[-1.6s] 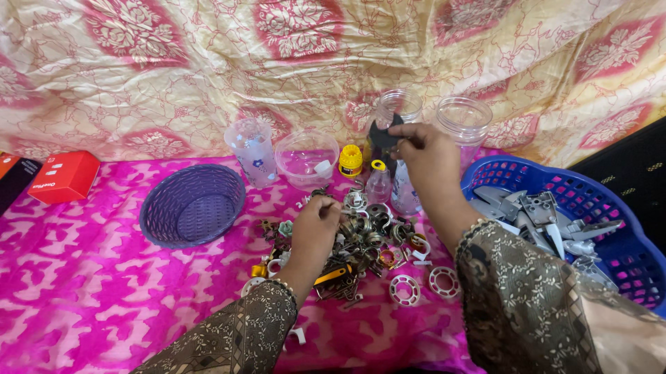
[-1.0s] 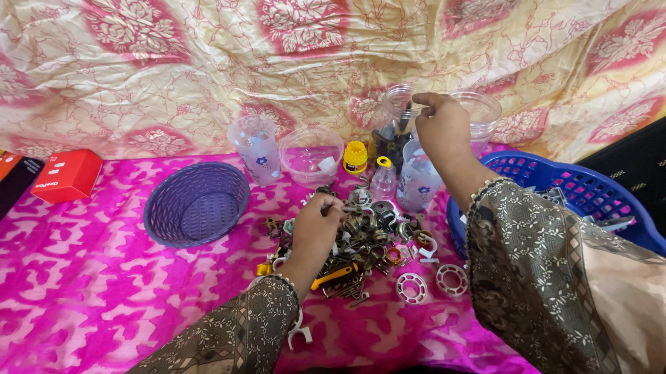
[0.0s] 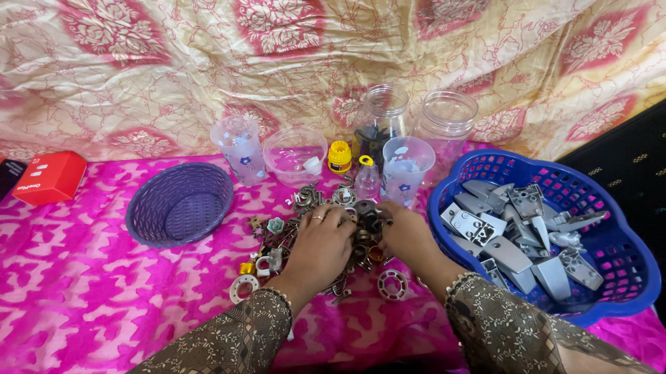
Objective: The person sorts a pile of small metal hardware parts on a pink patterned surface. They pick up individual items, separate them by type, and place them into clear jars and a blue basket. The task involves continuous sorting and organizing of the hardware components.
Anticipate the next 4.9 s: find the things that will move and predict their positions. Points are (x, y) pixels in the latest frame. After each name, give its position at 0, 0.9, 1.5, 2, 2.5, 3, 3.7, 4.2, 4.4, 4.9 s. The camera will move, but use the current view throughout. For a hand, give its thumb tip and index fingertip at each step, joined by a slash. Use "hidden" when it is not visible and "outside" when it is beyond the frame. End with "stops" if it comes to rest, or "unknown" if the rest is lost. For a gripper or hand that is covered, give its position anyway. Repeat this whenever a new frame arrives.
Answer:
black round washer: (365, 208) (367, 207) (369, 206) (394, 97) hidden hidden hidden hidden hidden hidden
small dark hardware piece: hidden hidden hidden hidden hidden hidden hidden (371, 176) (359, 138) hidden
left hand: (347, 242)/(350, 227) (331, 241)/(333, 224) stops
right hand: (387, 227)/(376, 206) (376, 246)/(375, 225) (366, 213)/(367, 204) (398, 101)/(398, 98) (399, 105)/(392, 98) (380, 211)/(373, 198) (394, 232)/(388, 220) (376, 186)/(377, 177) (373, 147)/(370, 141) (396, 85)/(394, 78)

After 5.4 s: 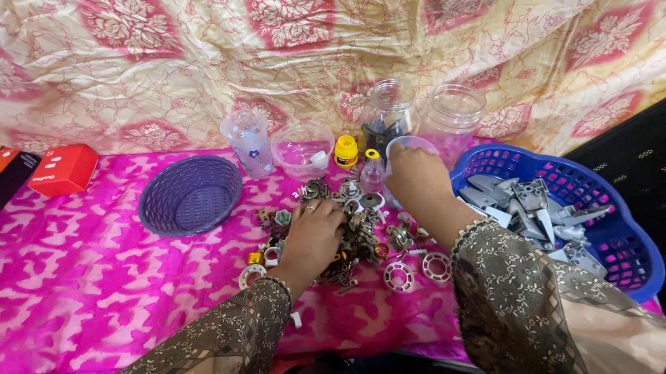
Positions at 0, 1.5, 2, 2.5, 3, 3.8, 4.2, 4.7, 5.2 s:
white plastic clip: hidden (327, 227) (330, 208) (347, 207) (332, 146) (285, 159) stops
left hand: (339, 233)/(340, 222) (319, 230)/(324, 222) (330, 214)/(329, 207) (323, 201)/(327, 204) (296, 190)/(297, 186) (291, 203)/(297, 190) (304, 208)/(299, 199) (322, 208)/(323, 198) (322, 209)/(317, 204)
right hand: (393, 177)/(399, 162) (363, 243)/(352, 229) (356, 230)/(351, 210) (347, 212)/(347, 198) (338, 142)/(332, 133) (332, 206)/(317, 194) (341, 210)/(338, 210) (341, 208)/(336, 198) (342, 196)/(337, 194)

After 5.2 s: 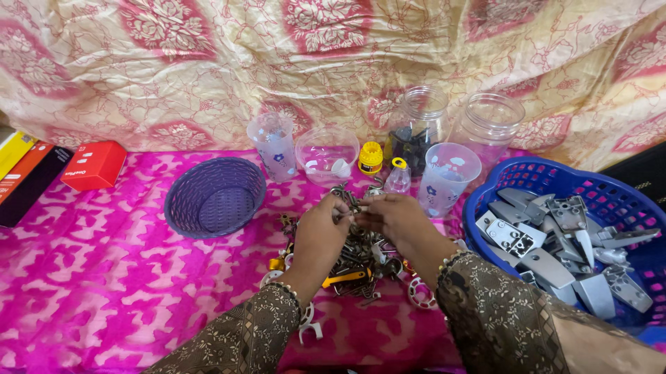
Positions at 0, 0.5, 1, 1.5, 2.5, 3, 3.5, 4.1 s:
small white plastic clip: (351, 214) (342, 156) (334, 167) hidden hidden hidden hidden hidden
white round plastic fitting: hidden hidden hidden (379, 200) (376, 205) (378, 204) (373, 209) (368, 214)
left hand: (349, 218)/(344, 212) (335, 212)/(335, 205) (333, 206)/(332, 200) (360, 211)/(377, 188) (368, 213)/(371, 193) (371, 216)/(377, 196) (373, 220)/(376, 198) (368, 203)/(361, 200)
right hand: (370, 205)/(364, 203) (360, 143)/(347, 147) (361, 151)/(347, 152) (388, 212)/(379, 218) (399, 227)/(384, 225) (397, 213)/(391, 210) (385, 212)/(382, 204) (391, 219)/(382, 214)

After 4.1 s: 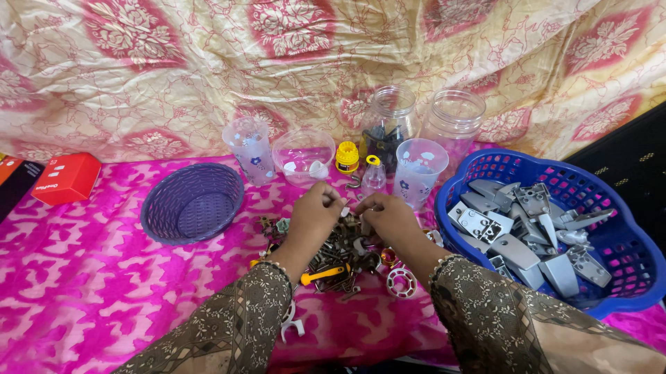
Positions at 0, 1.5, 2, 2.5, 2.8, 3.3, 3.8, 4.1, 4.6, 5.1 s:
white round plastic fitting: (344, 212) (311, 160) stops
tiny white hardware piece: hidden hidden hidden hidden hidden (307, 205) (341, 205) (343, 206) (330, 159) hidden
left hand: (343, 200)/(337, 198) (308, 207)/(309, 208) (281, 208)/(286, 193) (288, 225)/(293, 210) (293, 224)/(302, 215) (310, 206)/(309, 201) (342, 207)/(337, 206) (338, 203)/(334, 202) (312, 206)/(311, 206) (311, 204)/(311, 203)
right hand: (366, 215)/(358, 211) (332, 136)/(323, 137) (348, 172)/(332, 162) (359, 200)/(344, 197) (362, 212)/(347, 209) (366, 212)/(352, 210) (357, 204)/(347, 203) (355, 202)/(345, 202) (344, 144)/(333, 150) (348, 151)/(333, 152)

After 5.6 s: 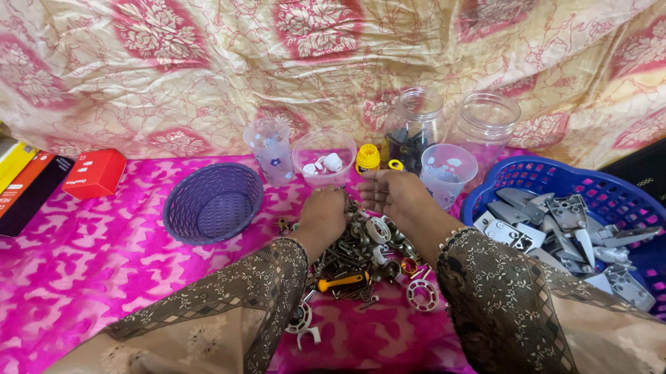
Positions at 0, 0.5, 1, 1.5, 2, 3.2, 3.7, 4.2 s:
left hand: (343, 217)/(340, 209) (339, 213)/(338, 209) (353, 207)/(344, 199) (357, 201)/(353, 200) (354, 202)/(355, 202) (317, 202)/(320, 199) (327, 215)/(329, 207) (336, 203)/(336, 193)
right hand: (379, 180)/(364, 176) (378, 188)/(363, 186) (385, 191)/(371, 189) (368, 199)/(360, 197) (371, 205)/(363, 201) (366, 148)/(351, 151) (368, 182)/(355, 187) (372, 194)/(359, 194)

